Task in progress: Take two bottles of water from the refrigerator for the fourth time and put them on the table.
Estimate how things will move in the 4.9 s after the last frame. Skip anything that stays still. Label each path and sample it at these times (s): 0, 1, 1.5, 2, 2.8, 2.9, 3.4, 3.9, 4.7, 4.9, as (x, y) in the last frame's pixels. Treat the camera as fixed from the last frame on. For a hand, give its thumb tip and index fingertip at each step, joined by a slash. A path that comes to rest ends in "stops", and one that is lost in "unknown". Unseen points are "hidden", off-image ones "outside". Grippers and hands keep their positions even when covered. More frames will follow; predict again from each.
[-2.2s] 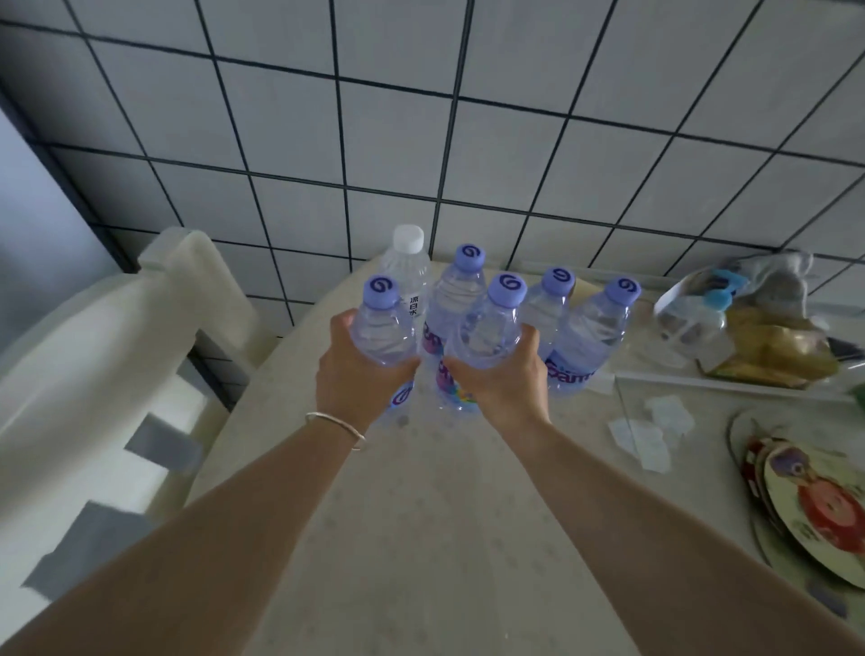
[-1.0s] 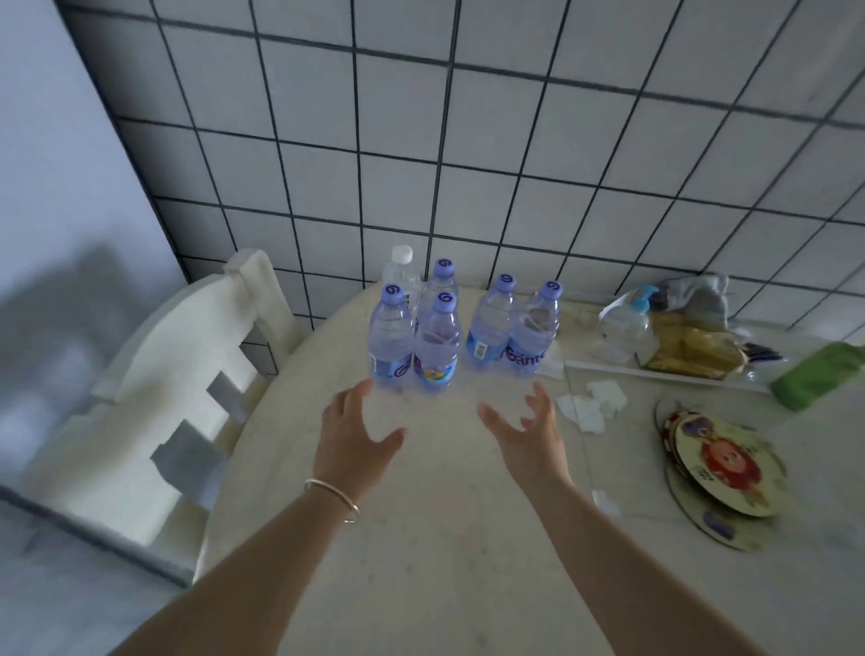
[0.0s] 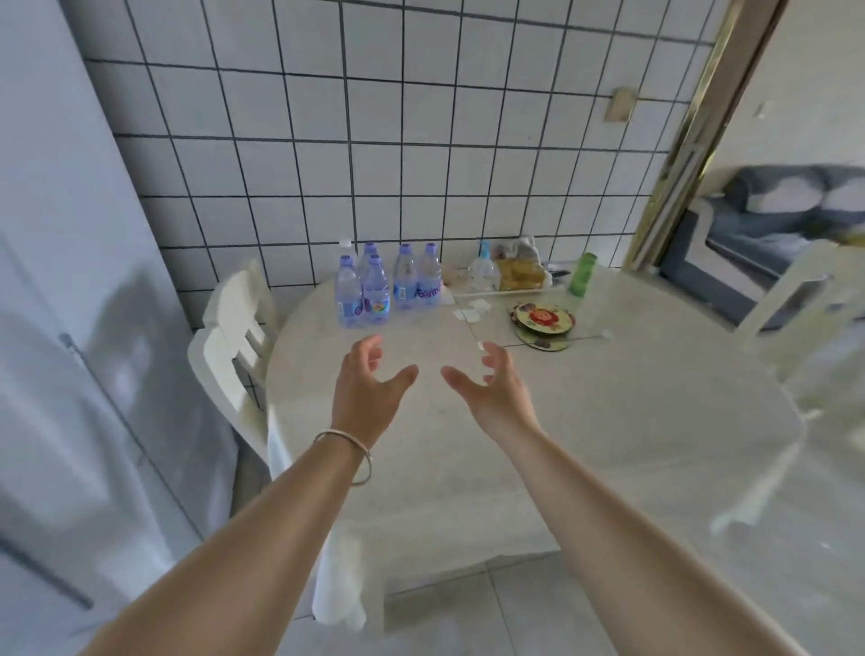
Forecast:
left hand: (415, 368)/(380, 339) outside outside outside outside outside outside outside outside outside
right hand: (444, 366)/(483, 341) outside outside outside outside outside outside outside outside outside

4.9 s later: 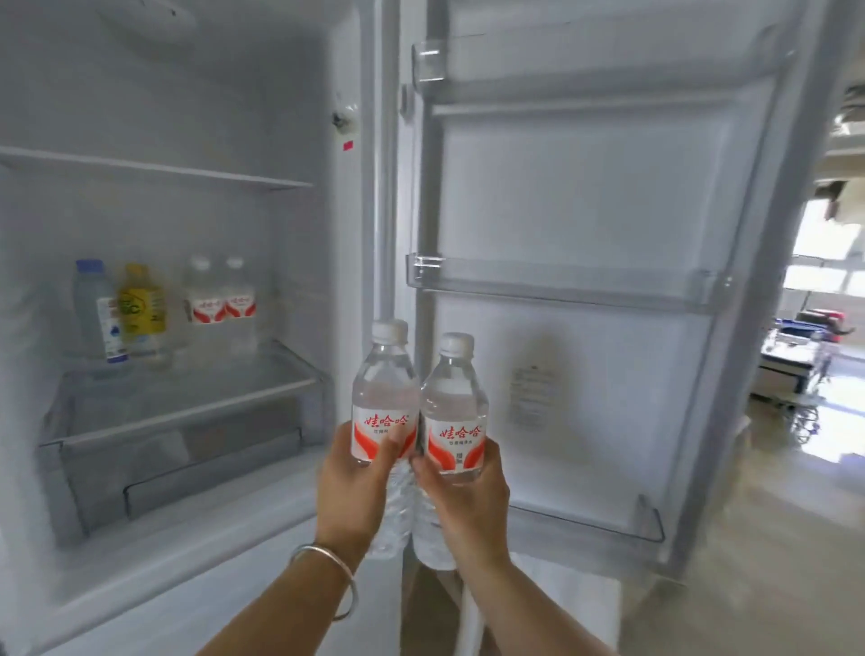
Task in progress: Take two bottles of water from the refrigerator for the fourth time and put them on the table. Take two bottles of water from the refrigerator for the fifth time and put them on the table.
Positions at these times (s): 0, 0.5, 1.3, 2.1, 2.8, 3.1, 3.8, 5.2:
red-labelled Wahaha water bottle: (384, 437) outside outside (666, 357) (551, 355) (526, 362) (509, 366) (616, 354)
red-labelled Wahaha water bottle: (453, 448) outside outside (687, 366) (565, 357) (539, 361) (518, 371) (621, 351)
left hand: (397, 418)/(381, 415) outside outside (662, 357)/(652, 361) (551, 362)/(536, 365) (527, 370)/(511, 370) (506, 379)/(493, 376) (632, 401)/(613, 395)
right hand: (397, 451)/(441, 429) outside outside (673, 370)/(678, 369) (553, 372)/(558, 363) (529, 376)/(535, 367) (508, 386)/(512, 378) (638, 394)/(619, 384)

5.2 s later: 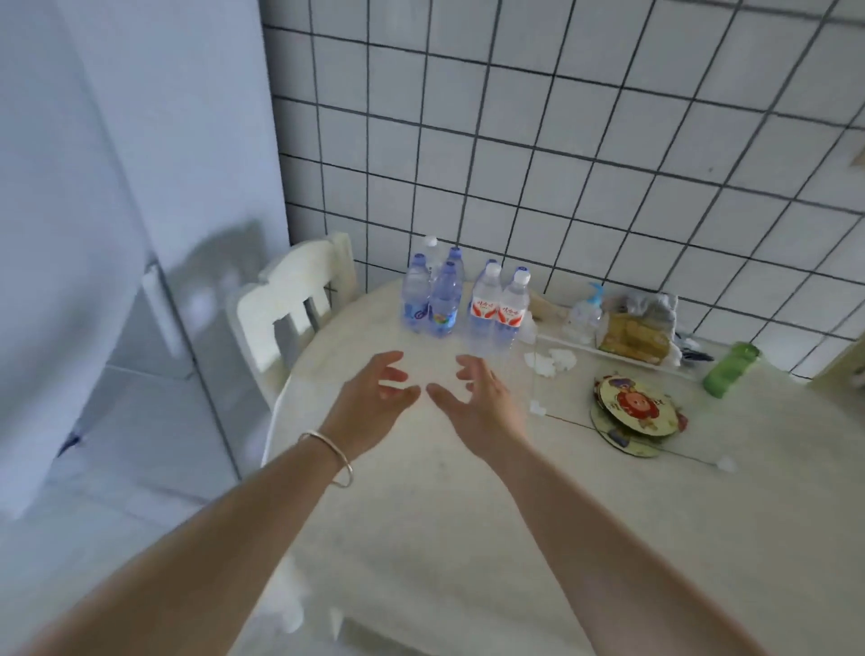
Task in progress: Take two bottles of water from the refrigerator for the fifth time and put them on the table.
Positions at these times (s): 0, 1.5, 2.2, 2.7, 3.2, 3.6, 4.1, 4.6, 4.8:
red-labelled Wahaha water bottle: hidden (149, 59) (149, 59) (149, 59) (149, 54) (149, 63) (45, 54) outside outside
red-labelled Wahaha water bottle: hidden (176, 62) (176, 62) (176, 62) (183, 61) (172, 63) (53, 46) outside outside
left hand: (412, 390)/(399, 357) outside outside (89, 81)/(90, 66) (160, 69)/(146, 50) (152, 61)/(159, 59) (36, 40)/(64, 44) outside outside
right hand: (424, 385)/(451, 358) outside outside (118, 77)/(144, 72) (167, 62)/(201, 60) (160, 66)/(177, 63) (43, 43)/(64, 39) outside outside

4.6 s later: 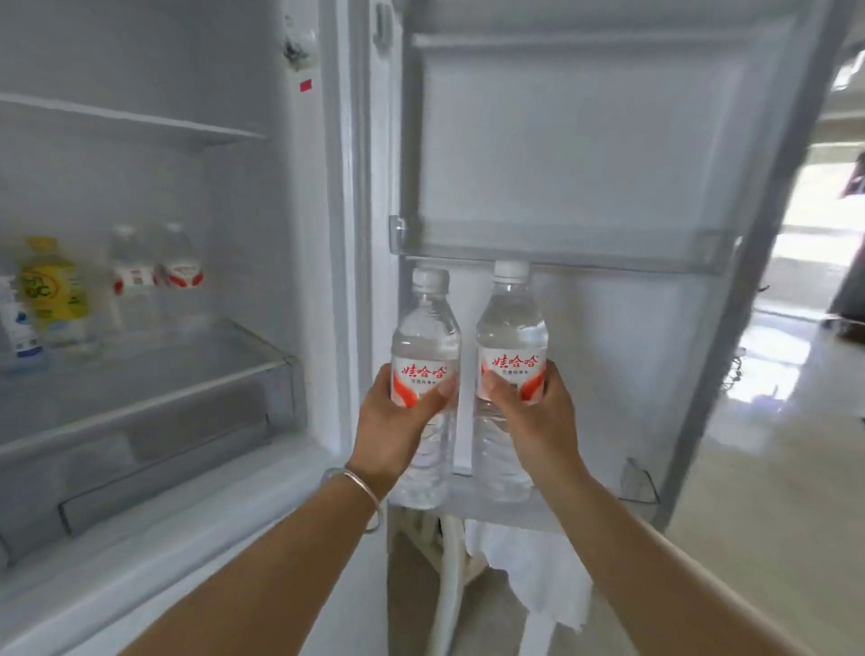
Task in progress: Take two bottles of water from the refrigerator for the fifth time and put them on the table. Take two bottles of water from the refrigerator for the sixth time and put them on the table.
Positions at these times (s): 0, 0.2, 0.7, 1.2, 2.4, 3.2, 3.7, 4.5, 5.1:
red-labelled Wahaha water bottle: (423, 387) (642, 433) outside (774, 374) (496, 342) (451, 373) stops
red-labelled Wahaha water bottle: (511, 379) (751, 444) outside (850, 384) (521, 337) (468, 360) stops
left hand: (450, 378)/(427, 365) (695, 435)/(635, 411) outside (801, 361)/(766, 366) (508, 339)/(493, 344) (466, 371)/(443, 376) (469, 371)/(449, 375) (558, 370)/(546, 362) (677, 399)/(657, 389)
right hand: (472, 372)/(499, 357) (697, 427)/(722, 421) outside (819, 376)/(831, 381) (516, 348)/(509, 346) (468, 373)/(456, 365) (476, 375)/(465, 362) (567, 366)/(555, 359) (701, 391)/(686, 377)

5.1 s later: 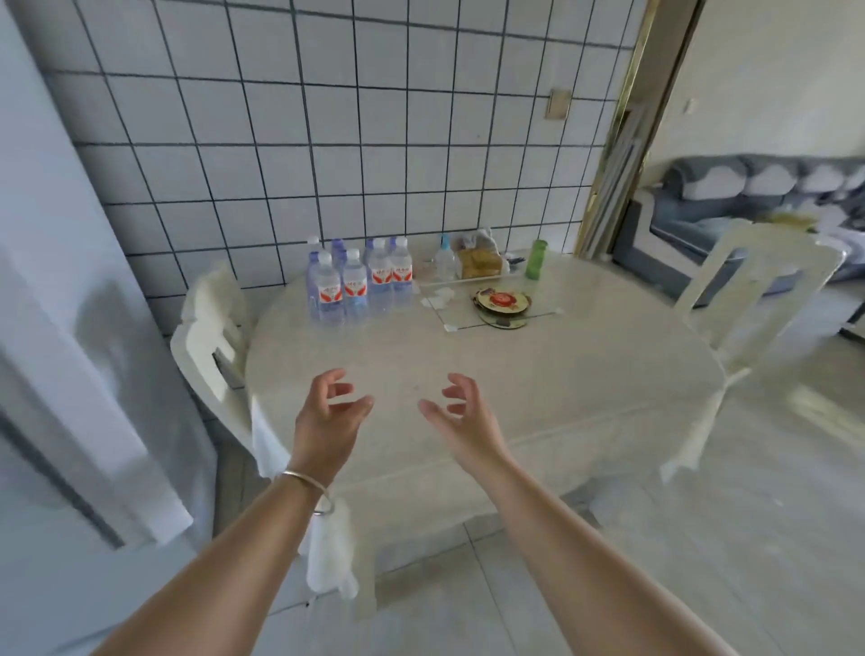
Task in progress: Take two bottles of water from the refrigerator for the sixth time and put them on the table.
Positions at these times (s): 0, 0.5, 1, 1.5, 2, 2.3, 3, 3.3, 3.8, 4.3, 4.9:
left hand: (367, 399)/(346, 374) (153, 594)/(105, 545) outside outside outside outside outside outside outside outside unknown
right hand: (418, 401)/(444, 374) (219, 606)/(260, 514) outside outside outside outside outside outside outside outside outside

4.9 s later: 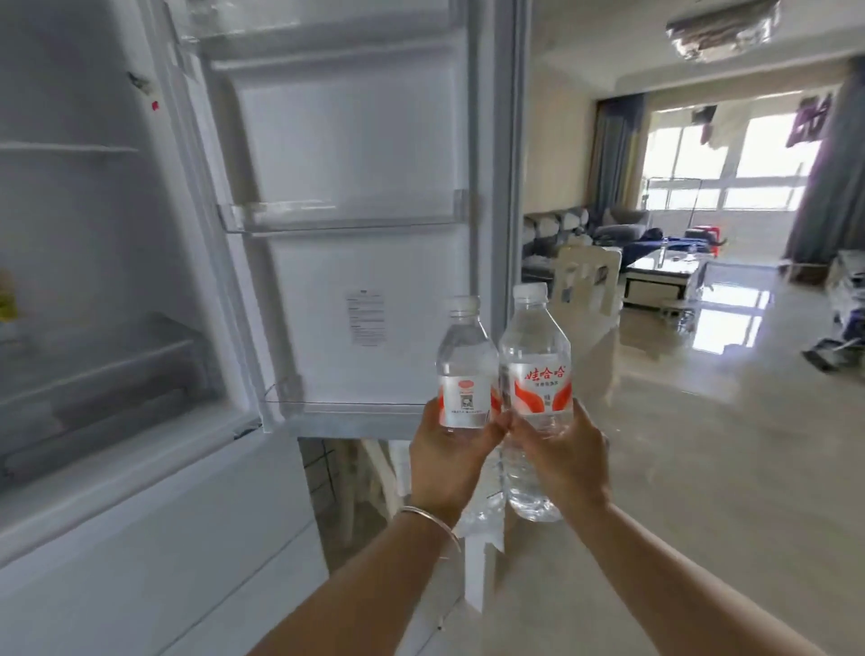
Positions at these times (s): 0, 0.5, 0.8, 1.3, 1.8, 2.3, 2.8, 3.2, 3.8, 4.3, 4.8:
red-labelled Wahaha water bottle: (468, 404) (642, 402) (588, 337) (531, 321) (476, 301) (432, 313) (419, 321) stops
red-labelled Wahaha water bottle: (537, 399) (704, 404) (647, 340) (560, 315) (494, 296) (450, 305) (436, 317) (429, 320) stops
left hand: (512, 417)/(476, 399) (682, 410)/(631, 396) (613, 336)/(580, 336) (548, 318)/(527, 324) (489, 300)/(469, 307) (443, 315)/(426, 318) (431, 324)/(416, 324) (427, 329)/(410, 326) (435, 335)/(419, 339) (478, 332)/(466, 330) (530, 347)/(516, 349)
right hand: (499, 413)/(530, 402) (673, 406)/(696, 406) (624, 342)/(643, 344) (547, 319)/(558, 321) (486, 305)/(492, 303) (446, 316)/(448, 310) (432, 331)/(435, 320) (424, 334)/(427, 323) (443, 338)/(443, 337) (478, 337)/(474, 336) (535, 351)/(521, 345)

